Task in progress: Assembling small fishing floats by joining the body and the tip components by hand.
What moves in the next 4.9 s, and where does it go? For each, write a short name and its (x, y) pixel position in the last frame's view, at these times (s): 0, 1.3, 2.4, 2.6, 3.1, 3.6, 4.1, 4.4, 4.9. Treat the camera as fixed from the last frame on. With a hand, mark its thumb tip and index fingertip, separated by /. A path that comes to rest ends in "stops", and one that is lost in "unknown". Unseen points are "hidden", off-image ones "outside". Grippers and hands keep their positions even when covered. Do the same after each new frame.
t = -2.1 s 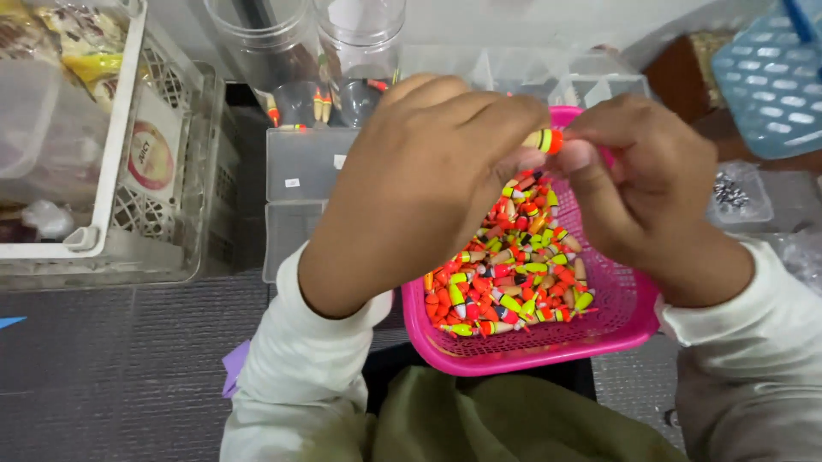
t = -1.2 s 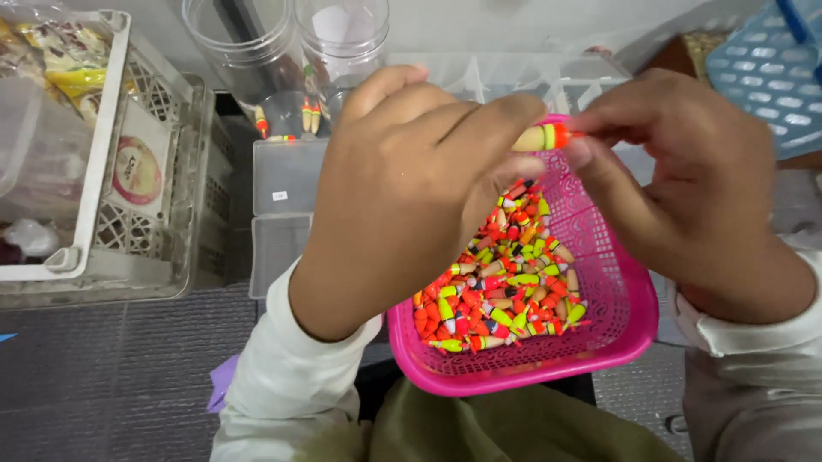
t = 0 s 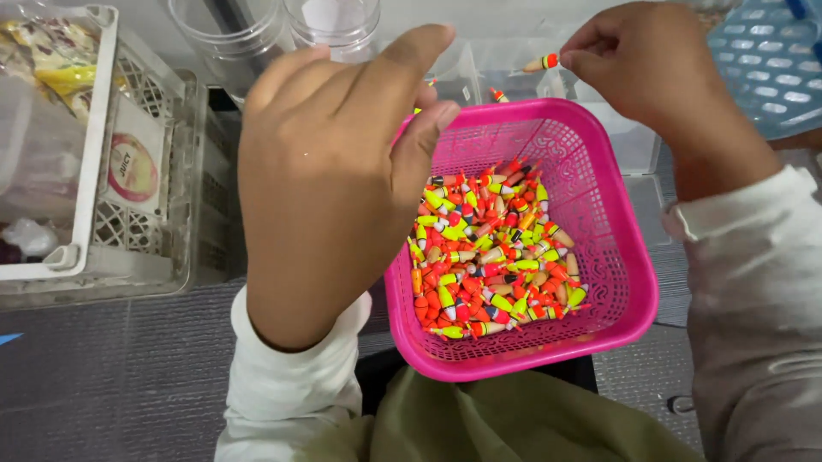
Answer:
wooden float with orange tip: (545, 62) (451, 114) (451, 114) (451, 114) (451, 114) (451, 114) hidden hidden hidden
neon yellow float: hidden (492, 156) (506, 138) (502, 141) (484, 80) (473, 46) hidden hidden hidden
left hand: (446, 94)/(444, 41) (498, 196)/(424, 145) (453, 128)/(468, 142) (429, 120)/(462, 140) (436, 93)/(433, 136) (445, 104)/outside (415, 75)/(392, 77) (441, 141)/(417, 106) (430, 244)/(376, 162)
right hand: (567, 56)/(569, 57) (489, 167)/(487, 141) (542, 130)/(540, 148) (530, 120)/(525, 154) (502, 91)/(500, 152) (504, 39)/(501, 61) (471, 74)/(496, 76) (521, 243)/(516, 236) (607, 227)/(640, 153)

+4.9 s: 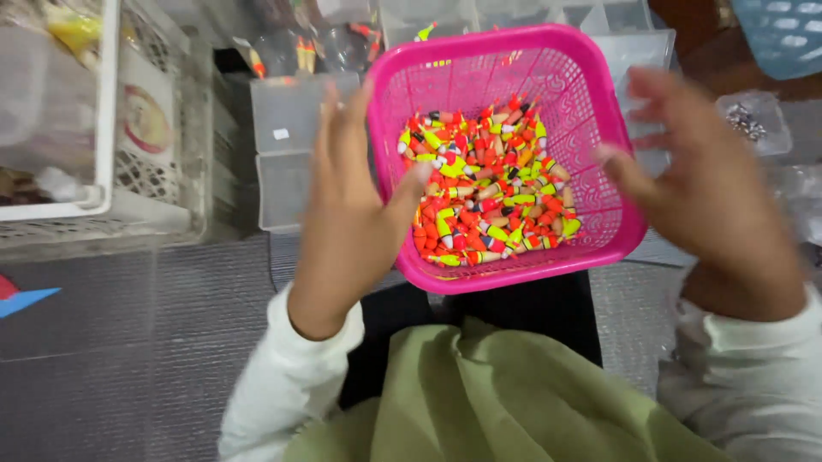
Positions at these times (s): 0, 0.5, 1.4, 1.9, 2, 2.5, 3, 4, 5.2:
pink plastic basket of floats: (503, 160) (512, 136) (495, 118) (495, 111) stops
wooden float with orange tip: hidden hidden hidden hidden hidden (494, 140) (494, 304) (505, 288) hidden
left hand: (422, 168)/(368, 84) (418, 204)/(412, 158) (407, 201)/(398, 162) (471, 236)/(466, 203) (468, 238)/(453, 202) (462, 246)/(449, 212) (494, 319)/(491, 318) (498, 290)/(493, 280) (490, 201)/(499, 175)
right hand: (598, 157)/(632, 79) (635, 175)/(634, 133) (599, 168)/(615, 142) (470, 206)/(476, 139) (455, 204)/(461, 140) (502, 144)/(502, 114) (508, 304)/(503, 288) (521, 271)/(511, 299) (488, 287)/(480, 297)

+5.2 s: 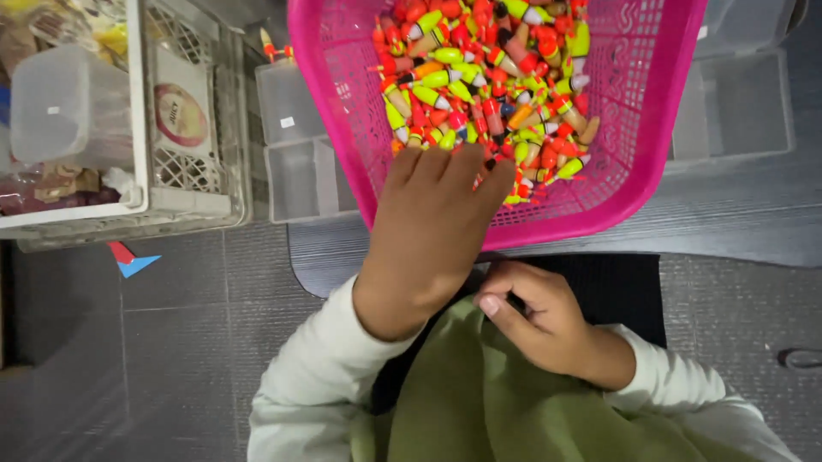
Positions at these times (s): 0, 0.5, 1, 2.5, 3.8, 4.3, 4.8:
red and navy float: hidden hidden (504, 266) (732, 122) stops
neon yellow float: hidden hidden hidden hidden (519, 258) (777, 110) outside
left hand: (488, 201)/(498, 169) (483, 173)/(483, 165) (520, 271)/(523, 248) (441, 230)/(451, 218) (567, 263)/(565, 250) (423, 270)/(420, 251) (394, 245)/(394, 237)
right hand: (489, 298)/(484, 304) (503, 295)/(497, 300) (526, 280)/(534, 250) (527, 180)/(518, 154) (589, 252)/(576, 248) outside outside

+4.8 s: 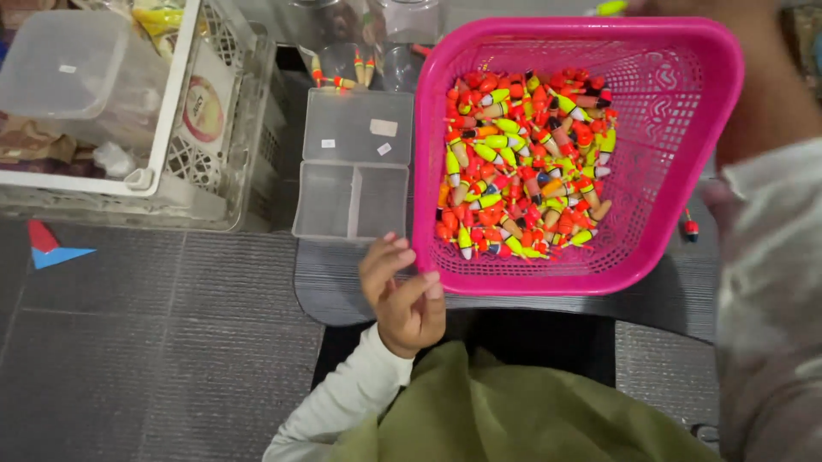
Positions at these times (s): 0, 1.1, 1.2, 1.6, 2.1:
neon yellow float: (609, 8) (483, 69) (483, 69) (483, 69) hidden
right hand: outside (572, 107)/(567, 82) (571, 103)/(570, 91) (569, 79)/(568, 88) outside

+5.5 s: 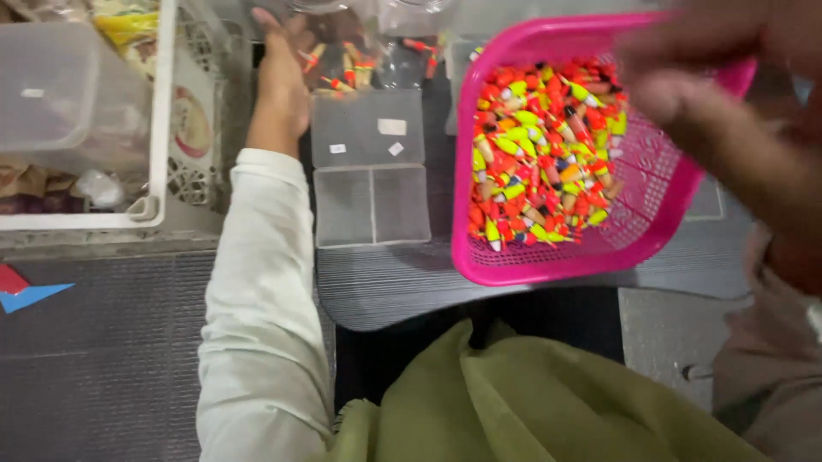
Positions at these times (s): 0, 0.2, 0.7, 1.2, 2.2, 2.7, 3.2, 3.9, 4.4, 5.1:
neon yellow float: hidden hidden hidden (518, 321) outside outside hidden hidden hidden hidden
orange float: hidden hidden hidden hidden hidden hidden hidden hidden (497, 320) (545, 329)
left hand: (253, 15)/(311, 14) (248, 22)/(301, 17) (394, 254)/(383, 219) (562, 356)/(566, 356) (471, 300)/(473, 284) (458, 289)/(457, 278) (455, 284)/(457, 273) (467, 302)/(470, 290) (503, 318)/(487, 329) (562, 344)/(533, 319)
right hand: (650, 97)/(638, 46) (562, 167)/(556, 138) (550, 205)/(546, 199) (577, 339)/(577, 330) outside outside (658, 69)/(646, 54) (521, 226)/(536, 211) (503, 325)/(498, 316) (595, 319)/(587, 316)

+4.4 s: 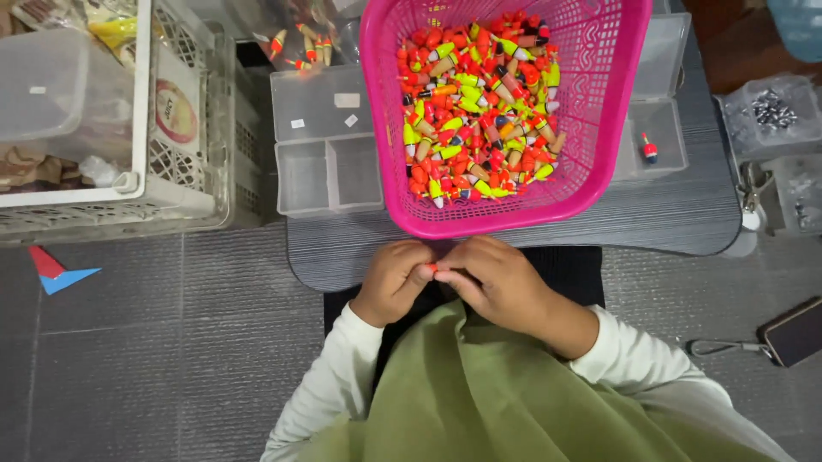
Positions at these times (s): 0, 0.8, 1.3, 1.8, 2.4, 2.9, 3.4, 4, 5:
pink plastic basket of floats: (498, 103) (498, 103) (498, 103) (498, 103) (499, 108) (509, 154) (515, 149) stops
orange float: (433, 268) (503, 286) (716, 26) hidden hidden (520, 10) stops
orange float with yellow band: hidden hidden hidden hidden hidden hidden hidden (503, 112) (435, 18)
left hand: (431, 263)/(429, 281) (517, 300)/(492, 278) (528, 287)/(524, 257) (551, 259)/(539, 255) (415, 214)/(393, 185) (434, 247)/(408, 197) (302, 290)/(258, 249) (492, 123)/(477, 134) (413, 41)/(421, 25)
right hand: (439, 274)/(436, 266) (537, 269)/(532, 268) (708, 56)/(715, 43) unknown

